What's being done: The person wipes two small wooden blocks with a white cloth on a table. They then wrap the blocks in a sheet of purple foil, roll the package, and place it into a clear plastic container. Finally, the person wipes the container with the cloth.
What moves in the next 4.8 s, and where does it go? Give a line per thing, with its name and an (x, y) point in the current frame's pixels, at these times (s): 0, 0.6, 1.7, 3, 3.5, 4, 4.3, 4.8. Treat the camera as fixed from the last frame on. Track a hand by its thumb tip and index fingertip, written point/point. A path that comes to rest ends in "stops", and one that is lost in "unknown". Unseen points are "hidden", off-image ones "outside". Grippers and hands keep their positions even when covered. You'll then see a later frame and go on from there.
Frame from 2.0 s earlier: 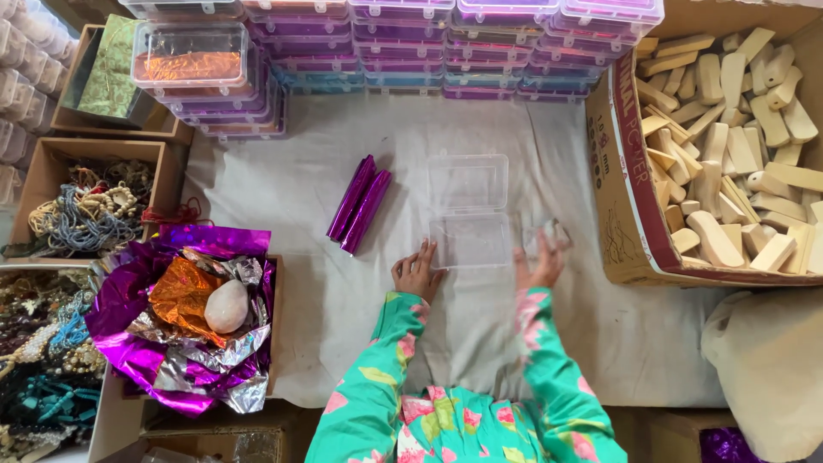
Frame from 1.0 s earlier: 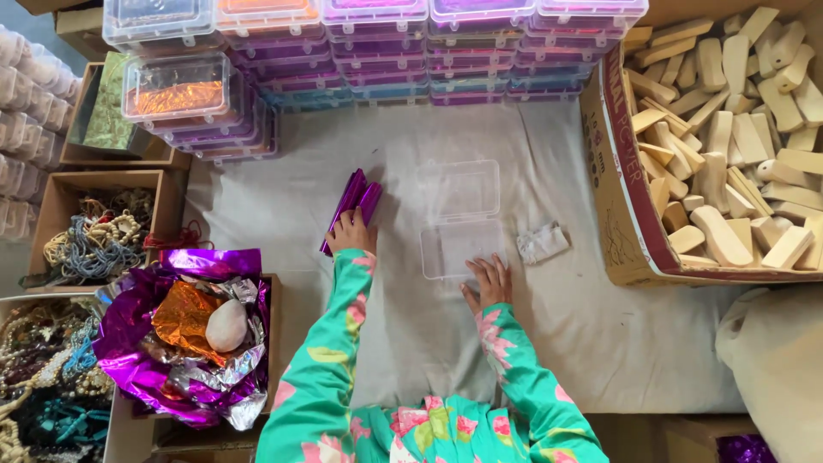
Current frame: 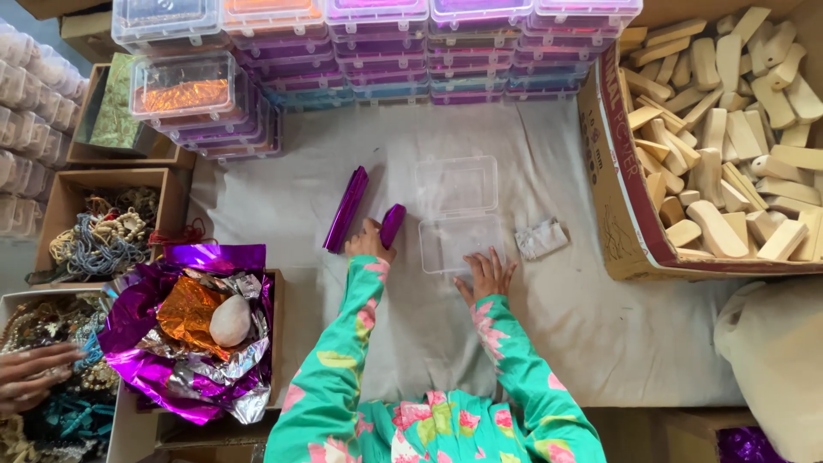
purple foil roll: (390, 229) (434, 266) (443, 275) (455, 251) stops
left hand: (384, 247)/(375, 228) (433, 268)/(416, 243) (424, 272)/(423, 252) (439, 265)/(436, 247) (438, 266)/(434, 252) (425, 265)/(420, 248) (424, 263)/(418, 242) (426, 262)/(409, 236)
right hand: (456, 280)/(466, 257) (453, 270)/(448, 258) (455, 284)/(459, 272) (464, 263)/(467, 243) (468, 259)/(467, 250) (501, 255)/(498, 243) (495, 255)/(497, 250) (494, 255)/(494, 249)

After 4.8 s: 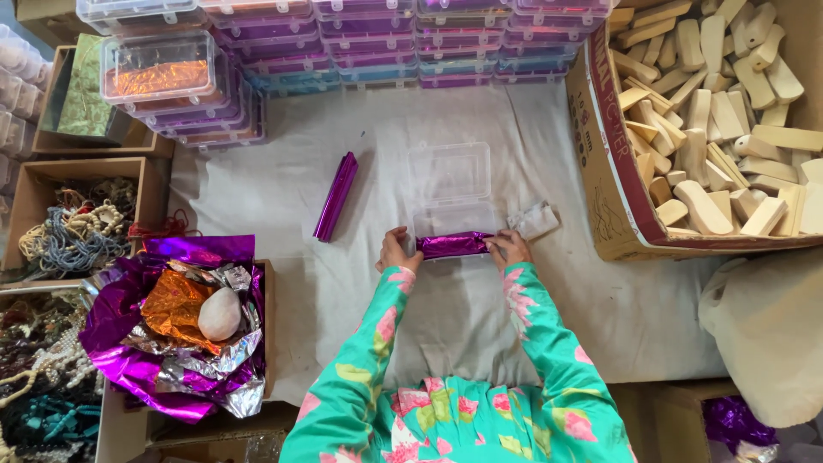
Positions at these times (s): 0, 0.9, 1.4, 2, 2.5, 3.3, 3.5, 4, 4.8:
purple foil roll: (336, 197) (336, 197) (341, 185) (350, 203) (399, 239) (431, 262) (441, 269) (449, 252) (450, 218)
left hand: (419, 253)/(401, 228) (420, 243)/(406, 219) (352, 209)/(330, 177) (359, 209)/(329, 196) (408, 247)/(382, 234) (428, 261)/(420, 235) (424, 262)/(410, 239) (425, 267)/(424, 243) (426, 233)/(427, 217)
right hand: (487, 244)/(487, 238) (479, 244)/(483, 228) (467, 256)/(498, 223) (465, 254)/(497, 221) (464, 253)/(471, 240) (456, 270)/(449, 267) (461, 277)/(460, 272) (464, 265)/(471, 244) (462, 228)/(467, 209)

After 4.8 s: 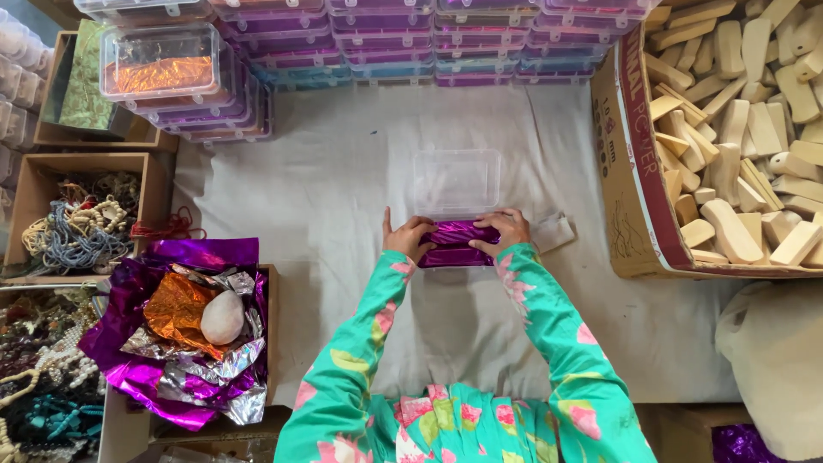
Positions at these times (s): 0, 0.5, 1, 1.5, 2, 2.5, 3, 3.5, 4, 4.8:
left hand: (434, 246)/(435, 229) (430, 237)/(426, 227) (415, 227)/(411, 216) (420, 226)/(401, 206) (423, 228)/(410, 216) (420, 228)/(412, 218) (420, 231)/(402, 221) (398, 229)/(407, 235) (426, 260)/(411, 238) (419, 260)/(401, 237)
right hand: (472, 243)/(478, 224) (479, 234)/(483, 226) (487, 233)/(487, 227) (487, 233)/(489, 228) (499, 225)/(502, 217) (493, 219)/(508, 210) (507, 189)/(511, 181) (539, 200)/(507, 210) (491, 257)/(491, 244) (474, 288)/(501, 252)

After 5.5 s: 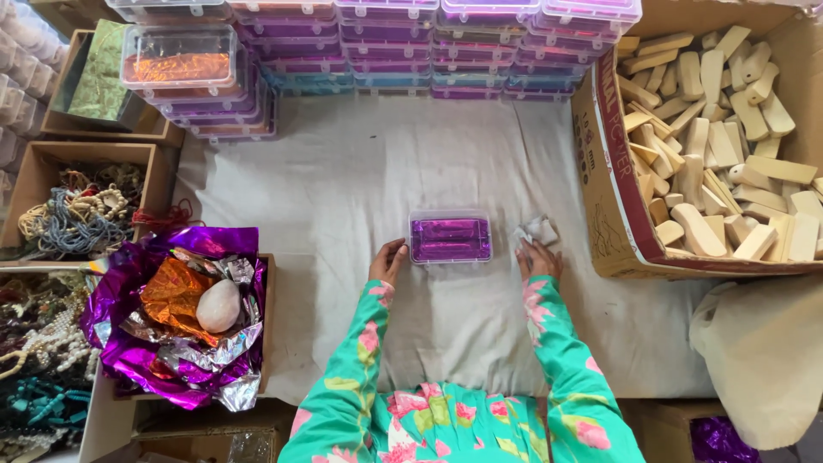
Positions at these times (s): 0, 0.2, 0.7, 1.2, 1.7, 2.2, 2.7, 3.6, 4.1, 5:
small white cloth: (538, 233) (504, 243) (457, 275) (460, 282) (465, 252) (444, 232) (436, 223) (470, 240) (450, 229) (439, 249)
left hand: (404, 248)/(403, 239) (392, 248)/(392, 242) (448, 277)/(451, 269) (453, 285)/(442, 255) (435, 256)/(414, 229) (423, 272)/(415, 241) (420, 266)/(412, 240) (423, 271)/(414, 241) (428, 273)/(413, 242) (416, 272)/(410, 247)
right hand: (517, 252)/(522, 239) (512, 248)/(515, 239) (474, 267)/(472, 256) (461, 280)/(462, 262) (473, 258)/(484, 228) (421, 278)/(437, 232) (406, 274)/(435, 223) (448, 289)/(464, 238) (423, 272)/(443, 224) (408, 305)/(427, 248)

